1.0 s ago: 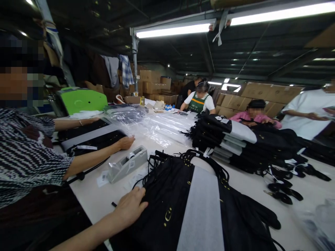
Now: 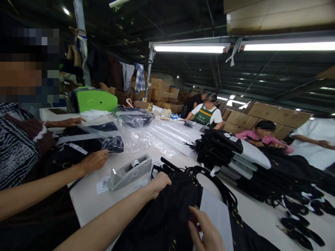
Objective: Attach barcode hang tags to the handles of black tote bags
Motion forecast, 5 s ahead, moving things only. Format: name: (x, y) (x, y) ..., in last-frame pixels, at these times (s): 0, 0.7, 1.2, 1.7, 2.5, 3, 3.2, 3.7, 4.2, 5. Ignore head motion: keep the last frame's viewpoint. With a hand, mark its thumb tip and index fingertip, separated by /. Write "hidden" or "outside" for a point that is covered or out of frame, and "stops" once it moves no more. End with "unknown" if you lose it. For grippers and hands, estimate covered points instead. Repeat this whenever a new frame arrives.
left hand: (177, 184)/(175, 187) (172, 187)/(173, 189) (169, 196)/(178, 187) (169, 193)/(178, 186) (168, 194)/(177, 186) (168, 194)/(177, 187) (168, 208)/(175, 198) (134, 246)/(141, 225) outside/(142, 238) outside/(142, 240)

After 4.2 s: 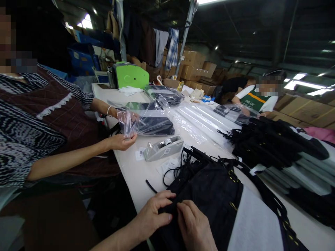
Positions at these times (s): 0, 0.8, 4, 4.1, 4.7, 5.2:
grey barcode hang tag: hidden hidden (181, 158) (181, 157) (215, 185) (295, 250)
left hand: (172, 219)/(177, 210) (172, 219)/(177, 212) (179, 153)/(178, 154) (179, 151)/(178, 153) (185, 171)/(186, 175) (207, 168)/(210, 173)
right hand: (182, 209)/(175, 207) (200, 209)/(195, 212) unknown

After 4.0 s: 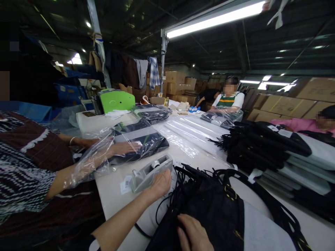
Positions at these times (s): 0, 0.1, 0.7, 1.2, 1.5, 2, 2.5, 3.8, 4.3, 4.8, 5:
grey barcode hang tag: (172, 181) (171, 180) (209, 213) outside outside (267, 241) (247, 219) (229, 220) (229, 229) (228, 235) (229, 235)
left hand: (169, 176)/(168, 177) (168, 174)/(168, 175) (175, 200)/(177, 204) (197, 192)/(202, 198) (231, 187)/(226, 183) (229, 187)/(227, 185) (228, 188)/(224, 188) (231, 206)/(232, 204) (227, 210)/(228, 208) (225, 210)/(228, 212) (225, 209)/(229, 213)

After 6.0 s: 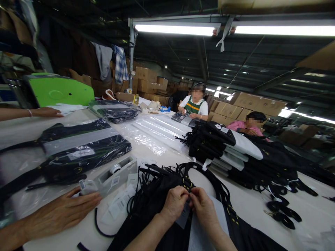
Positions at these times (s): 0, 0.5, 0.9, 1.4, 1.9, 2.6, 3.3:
left hand: (185, 195)/(189, 199) (185, 195)/(188, 198) (184, 195)/(185, 196) (186, 193)/(185, 195) (183, 194)/(186, 200) (183, 195)/(185, 203) (181, 197)/(184, 203)

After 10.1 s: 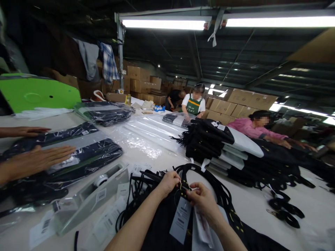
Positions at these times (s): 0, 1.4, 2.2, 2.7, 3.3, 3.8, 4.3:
small white hang tag: (203, 229) (180, 201) (186, 198) (179, 194) (178, 196) (182, 200) (179, 197)
left hand: (183, 177)/(180, 181) (178, 186)/(177, 182) (174, 195)/(172, 199) (175, 192)/(168, 196) (172, 189)/(168, 197) (175, 186)/(172, 192) (175, 208)/(169, 201)
right hand: (187, 191)/(190, 189) (181, 183)/(182, 186) (185, 190)/(184, 193) (180, 188)/(177, 190) (179, 188)/(177, 190) (182, 194)/(180, 198) (179, 188)/(177, 190)

